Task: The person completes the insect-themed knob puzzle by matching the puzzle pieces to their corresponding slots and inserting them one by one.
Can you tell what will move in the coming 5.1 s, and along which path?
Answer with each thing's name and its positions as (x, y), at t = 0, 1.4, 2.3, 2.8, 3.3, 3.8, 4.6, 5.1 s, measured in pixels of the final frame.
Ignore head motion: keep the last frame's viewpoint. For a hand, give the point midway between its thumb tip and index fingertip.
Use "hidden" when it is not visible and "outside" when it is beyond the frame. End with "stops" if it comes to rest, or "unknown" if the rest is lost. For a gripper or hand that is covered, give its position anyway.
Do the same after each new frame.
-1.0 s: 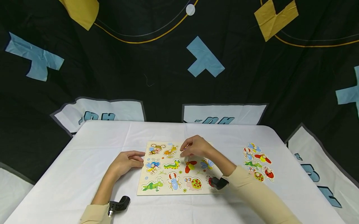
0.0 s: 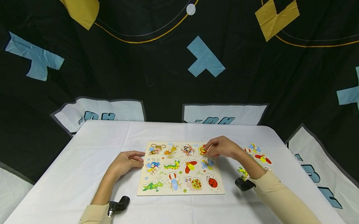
green caterpillar puzzle piece: (243, 172) (243, 172) (243, 177) (242, 177) (243, 177) (241, 177) (232, 171) (223, 168)
right hand: (201, 152) (228, 164) (238, 175) (238, 176) (238, 176) (237, 175) (229, 168) (221, 165)

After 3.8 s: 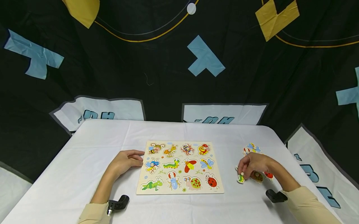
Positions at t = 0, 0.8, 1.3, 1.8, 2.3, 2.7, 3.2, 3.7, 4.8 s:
green caterpillar puzzle piece: (241, 176) (231, 171) (222, 167) (213, 165) (205, 163) (197, 163) (189, 162) (181, 163) (168, 164)
right hand: (237, 175) (229, 168) (220, 165) (212, 163) (204, 161) (195, 161) (187, 160) (180, 161) (167, 163)

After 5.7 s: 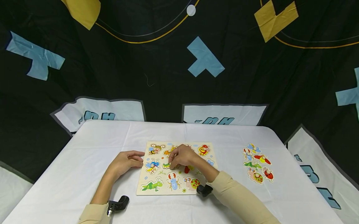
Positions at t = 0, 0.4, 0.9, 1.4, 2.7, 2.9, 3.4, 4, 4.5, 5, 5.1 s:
right hand: (166, 165) (166, 165) (166, 165) (167, 165) (172, 162) (175, 160) (184, 155) (194, 154) (205, 154) (214, 150) (216, 150)

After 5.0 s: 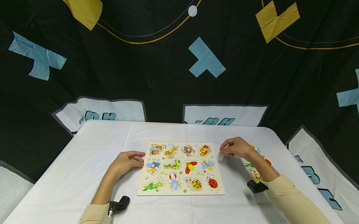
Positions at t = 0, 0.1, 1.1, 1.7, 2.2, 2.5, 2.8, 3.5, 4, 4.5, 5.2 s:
right hand: (215, 151) (217, 151) (237, 145) (247, 146) (252, 148) (254, 150) (256, 152) (257, 156) stops

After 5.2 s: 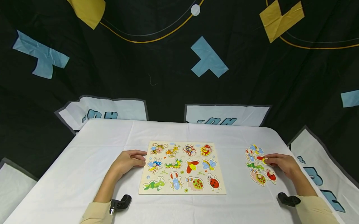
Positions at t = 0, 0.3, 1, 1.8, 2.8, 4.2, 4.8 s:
red-winged yellow firefly puzzle piece: (265, 160) (264, 160) (264, 160) (263, 157) (243, 155) (213, 157) (201, 161)
right hand: (259, 158) (259, 159) (260, 158) (259, 156) (238, 152) (209, 154) (198, 157)

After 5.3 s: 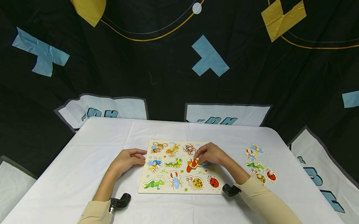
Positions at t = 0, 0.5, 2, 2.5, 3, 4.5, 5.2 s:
right hand: (192, 160) (189, 162) (186, 164) (186, 163) (186, 163) (186, 164) (202, 152)

